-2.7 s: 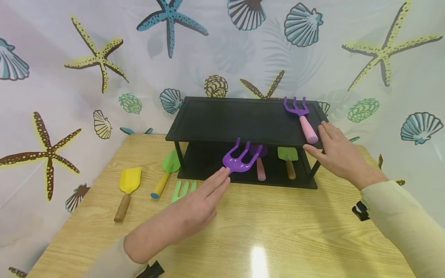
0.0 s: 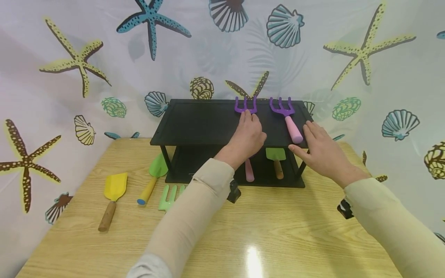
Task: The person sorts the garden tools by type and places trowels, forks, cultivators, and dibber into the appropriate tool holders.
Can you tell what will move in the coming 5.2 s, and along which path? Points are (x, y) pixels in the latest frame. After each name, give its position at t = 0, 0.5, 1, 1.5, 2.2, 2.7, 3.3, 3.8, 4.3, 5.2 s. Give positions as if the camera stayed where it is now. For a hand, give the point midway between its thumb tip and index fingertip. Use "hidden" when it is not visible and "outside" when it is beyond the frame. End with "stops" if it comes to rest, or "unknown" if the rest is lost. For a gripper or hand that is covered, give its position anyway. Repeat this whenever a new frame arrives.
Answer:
left hand: (259, 124) (257, 121) (237, 131) (216, 146) (191, 177) (181, 198) (181, 215) (181, 219) (175, 219) (169, 215)

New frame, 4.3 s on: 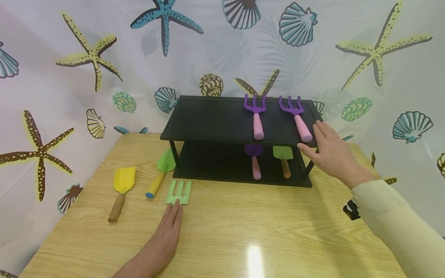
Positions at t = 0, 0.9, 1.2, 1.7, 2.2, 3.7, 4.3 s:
light green hand fork with wooden handle: (177, 202) (176, 201) (176, 197) (174, 188) (174, 181) (177, 165) (181, 146)
left hand: (183, 213) (177, 209) (176, 205) (172, 198) (173, 193) (174, 181) (179, 161)

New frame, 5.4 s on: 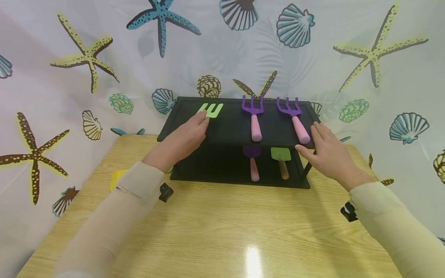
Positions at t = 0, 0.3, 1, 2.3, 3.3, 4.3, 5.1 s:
left hand: (205, 128) (212, 124) (220, 121) (186, 133) (167, 157) (167, 175) (168, 182)

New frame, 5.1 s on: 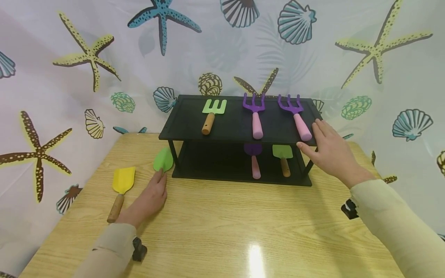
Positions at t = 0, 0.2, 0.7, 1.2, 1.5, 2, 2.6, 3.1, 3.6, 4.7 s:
green trowel with yellow and blue handle: (161, 171) (161, 171) (157, 174) (153, 176) (150, 178) (153, 188) (168, 191) (185, 182) (201, 170) (217, 154)
left hand: (170, 180) (169, 180) (164, 181) (159, 185) (156, 187) (153, 198) (168, 201) (184, 190) (201, 181) (221, 162)

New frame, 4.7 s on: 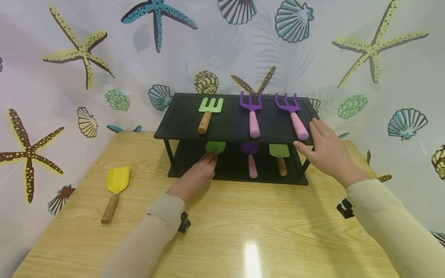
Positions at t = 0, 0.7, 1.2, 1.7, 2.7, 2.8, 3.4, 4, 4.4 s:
left hand: (217, 162) (226, 161) (227, 161) (231, 162) (213, 167) (211, 169) (196, 176) (174, 179) (157, 182)

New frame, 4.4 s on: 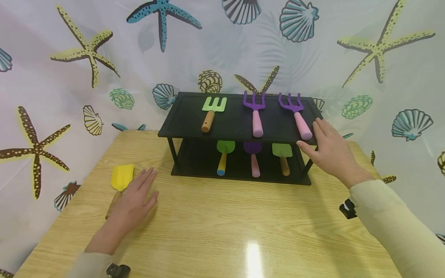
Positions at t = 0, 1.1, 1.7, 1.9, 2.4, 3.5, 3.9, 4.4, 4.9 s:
yellow shovel with wooden handle: (120, 191) (120, 191) (120, 189) (120, 189) (121, 188) (148, 189) (160, 188) (176, 181) (187, 171)
left hand: (161, 180) (130, 191) (129, 195) (130, 195) (129, 194) (151, 196) (162, 193) (176, 187) (188, 176)

